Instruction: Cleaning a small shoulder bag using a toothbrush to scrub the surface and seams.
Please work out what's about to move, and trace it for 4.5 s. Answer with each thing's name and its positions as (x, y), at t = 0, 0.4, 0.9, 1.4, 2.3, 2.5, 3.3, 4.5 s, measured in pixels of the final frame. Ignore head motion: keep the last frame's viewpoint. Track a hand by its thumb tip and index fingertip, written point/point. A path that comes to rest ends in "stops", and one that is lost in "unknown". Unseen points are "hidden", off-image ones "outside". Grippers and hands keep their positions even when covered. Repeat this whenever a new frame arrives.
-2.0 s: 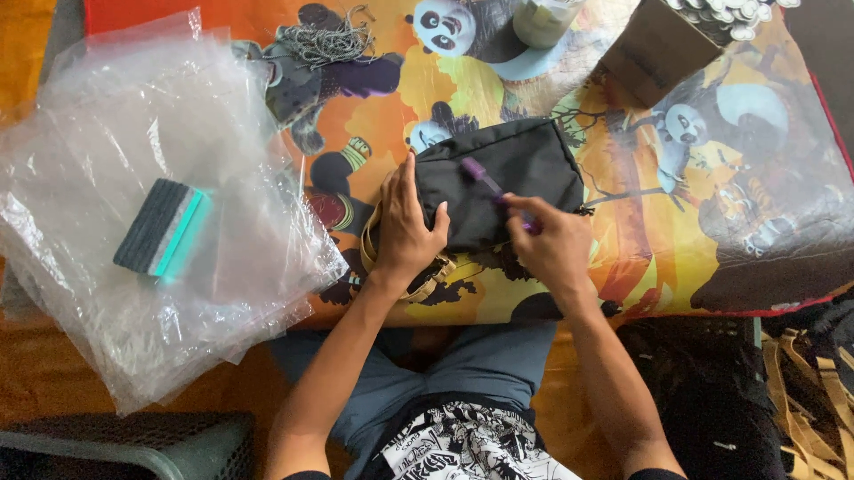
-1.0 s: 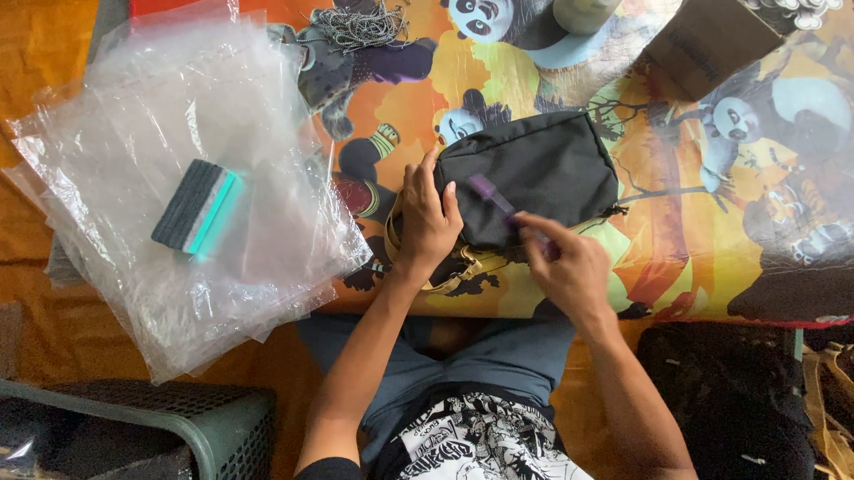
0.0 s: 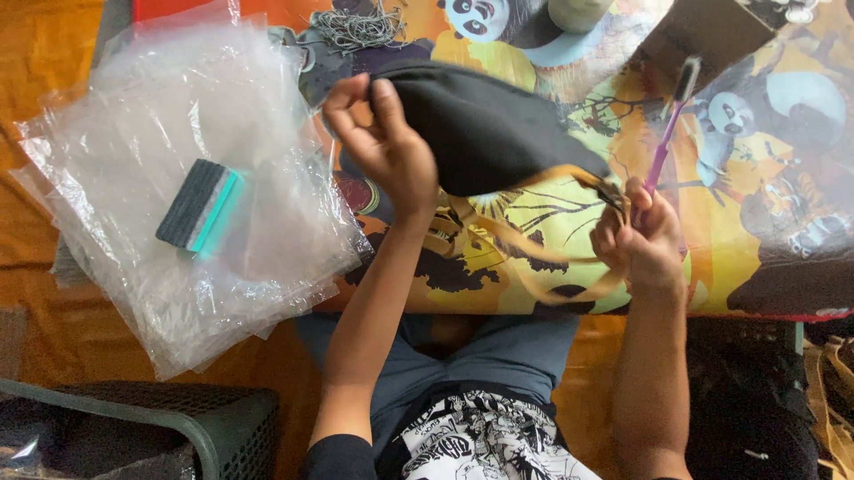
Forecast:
black shoulder bag with tan strap: (480, 133) (413, 141) (502, 152) stops
purple toothbrush: (666, 141) (816, 145) (691, 128) (567, 165) (604, 168) (582, 202) (557, 200) (506, 184)
left hand: (377, 93)/(364, 85) (318, 148)/(323, 156) (458, 206)/(462, 163) (470, 224)/(451, 179) (465, 220)/(472, 191) (466, 221)/(472, 192) (471, 221)/(459, 186) (458, 208)/(425, 175)
right hand: (621, 231)/(643, 212) (728, 178)/(772, 183) (674, 162)/(679, 185) (579, 174)/(591, 186) (614, 179)/(621, 184) (606, 197)/(608, 205) (588, 192)/(591, 196) (532, 184)/(547, 187)

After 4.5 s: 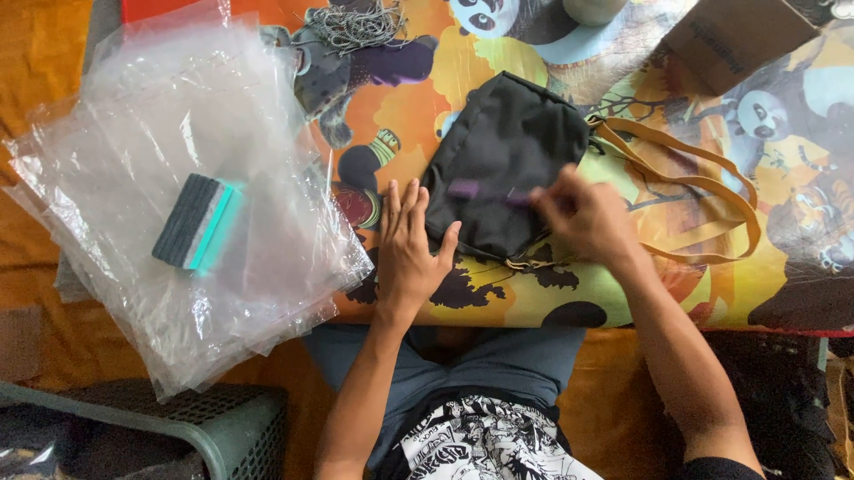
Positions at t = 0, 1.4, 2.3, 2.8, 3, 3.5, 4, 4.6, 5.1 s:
black shoulder bag with tan strap: (504, 165) (504, 169) (512, 169) (516, 171) (512, 173) (514, 172) (515, 172) (517, 162) (541, 164)
purple toothbrush: (512, 196) (577, 128) (600, 144) (573, 219) (586, 214) (629, 206) (636, 191) (623, 186) (685, 200)
left hand: (460, 226)/(425, 190) (456, 226)/(425, 189) (459, 225)/(433, 191) (444, 219)/(436, 192) (447, 222)/(436, 215) (447, 224)/(440, 216) (448, 226)/(441, 216) (478, 264)/(480, 264) (551, 259)/(544, 209)
right hand: (540, 196)/(557, 199) (592, 139)/(614, 149) (608, 156)/(634, 172) (592, 226)/(611, 234) (608, 219)/(631, 232) (653, 211)/(677, 226) (652, 205)/(677, 222) (631, 213)/(571, 228) (562, 222)/(598, 246)

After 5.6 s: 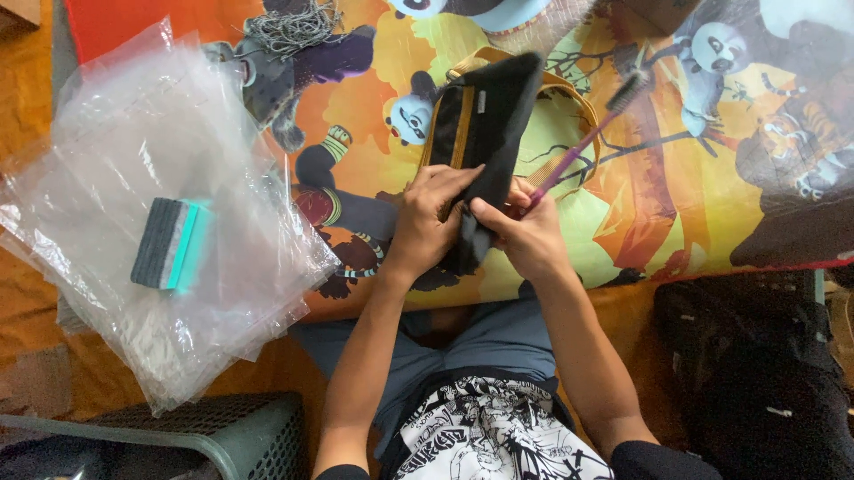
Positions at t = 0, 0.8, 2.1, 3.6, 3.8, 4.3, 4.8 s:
black shoulder bag with tan strap: (483, 153) (464, 162) (440, 232) (439, 221) (442, 220) (446, 198) (440, 191)
purple toothbrush: (578, 147) (615, 152) (586, 127) (598, 135) (584, 140) (631, 184) (612, 166)
left hand: (477, 193)/(486, 168) (437, 183)/(446, 196) (497, 179)/(492, 185) (490, 183)/(476, 162) (494, 175)/(493, 168) (481, 146)/(472, 151) (508, 189)/(502, 176)
right hand: (475, 203)/(522, 212) (522, 177)/(521, 194) (492, 197)/(543, 200) (510, 176)/(545, 193) (506, 169)/(537, 193) (513, 185)/(548, 220) (518, 166)/(539, 205)

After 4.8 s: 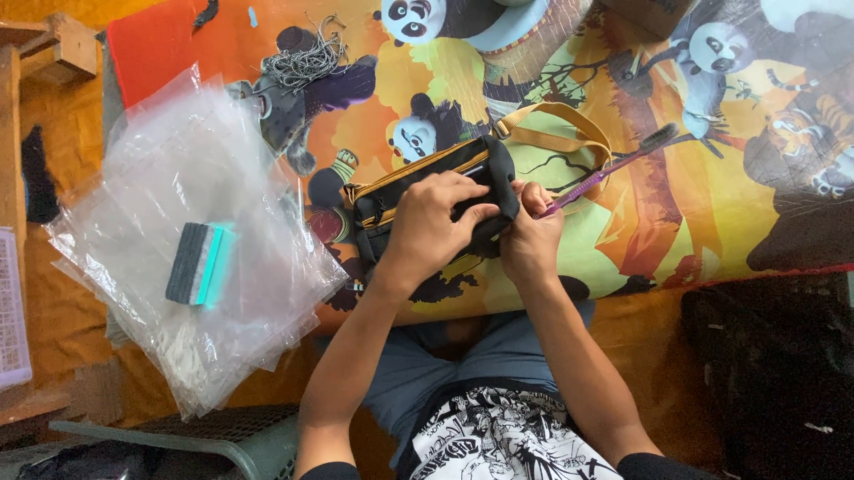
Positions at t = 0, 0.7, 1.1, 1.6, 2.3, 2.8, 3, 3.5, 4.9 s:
black shoulder bag with tan strap: (434, 207) (434, 215) (426, 215) (450, 191) (466, 157) (472, 151) (473, 146) (478, 161) (472, 162)
purple toothbrush: (603, 173) (611, 183) (593, 171) (616, 152) (604, 156) (590, 144) (511, 205) (517, 203) (527, 196)
left hand: (496, 202)/(490, 189) (482, 195)/(487, 172) (499, 212)/(490, 205) (468, 238)/(443, 199) (441, 220)/(420, 208) (400, 197)/(411, 208) (403, 192)/(404, 207) (416, 210)/(425, 178) (415, 204)/(426, 177)
right hand: (510, 178)/(533, 215) (521, 190)/(538, 224) (509, 188)/(529, 221) (531, 160)/(551, 194) (493, 168)/(528, 198) (498, 172)/(519, 205) (528, 234)/(503, 257) (539, 209)/(537, 227) (549, 208)/(552, 216)

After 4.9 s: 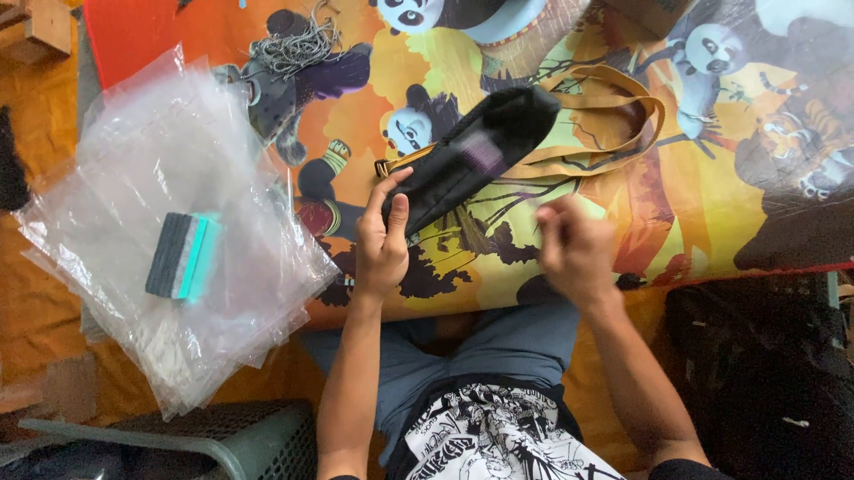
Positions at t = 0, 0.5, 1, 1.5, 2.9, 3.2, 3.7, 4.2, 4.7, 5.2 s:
black shoulder bag with tan strap: (470, 157) (470, 158) (465, 153) (474, 153) (454, 184) (451, 187) (454, 192) (449, 201) (444, 180) (443, 179)
purple toothbrush: (523, 193) (537, 158) (532, 171) (557, 140) (674, 138) (468, 215) (488, 172) (522, 158) (567, 193) (604, 181)
left hand: (411, 198)/(423, 171) (409, 196)/(420, 166) (399, 208)/(410, 180) (410, 216)/(418, 187) (391, 232)/(395, 231) (416, 227)/(401, 237) (421, 238)/(393, 238) (382, 222)/(358, 221) (539, 233)/(504, 200) (534, 224)/(505, 204)
right hand: (544, 206)/(547, 214) (542, 188)/(550, 197) (547, 189)/(550, 213) (573, 160)/(578, 176) (601, 174)/(583, 198) (495, 217)/(509, 225) (512, 175)/(517, 177) (539, 164)/(543, 164) (599, 216)/(591, 235) (631, 210)/(621, 222)

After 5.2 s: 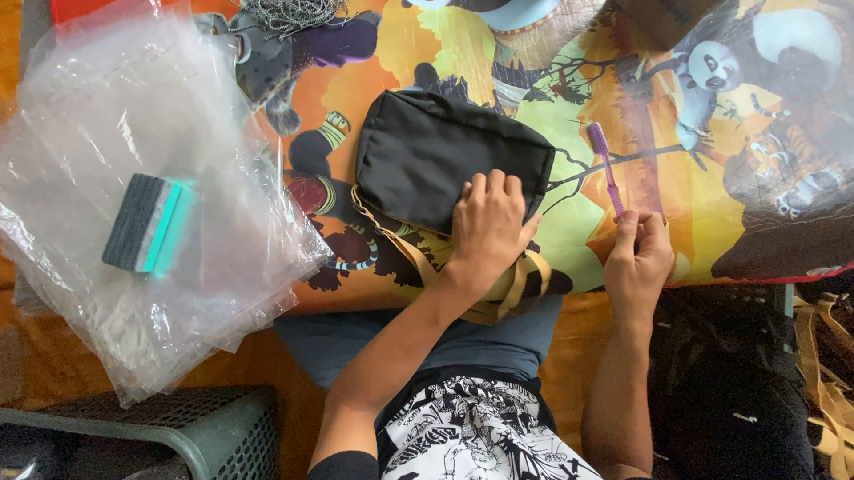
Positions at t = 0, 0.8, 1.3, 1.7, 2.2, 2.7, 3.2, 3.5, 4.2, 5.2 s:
black shoulder bag with tan strap: (451, 163) (423, 136) (407, 104) (408, 99) (401, 98) (451, 116) (457, 123) (453, 128) (447, 128) (433, 138)
purple toothbrush: (610, 180) (511, 148) (517, 91) (491, 134) (512, 99) (541, 105) (566, 161) (601, 146) (469, 125) (551, 62)
left hand: (540, 216)/(511, 194) (447, 140)/(459, 149) (422, 111)/(439, 114) (416, 99)/(437, 106) (402, 89)/(424, 90) (412, 112)/(373, 98) (413, 142)/(359, 130) (401, 143)/(363, 117) (495, 186)/(404, 100) (441, 202)/(437, 132)
right hand: (634, 211)/(621, 222) (543, 155)/(540, 157) (540, 115)/(536, 136) (528, 135)/(527, 148) (540, 121)/(539, 141) (569, 136)/(558, 140) (584, 189)/(577, 174) (623, 174)/(607, 160) (508, 122)/(503, 114) (579, 75)/(576, 76)

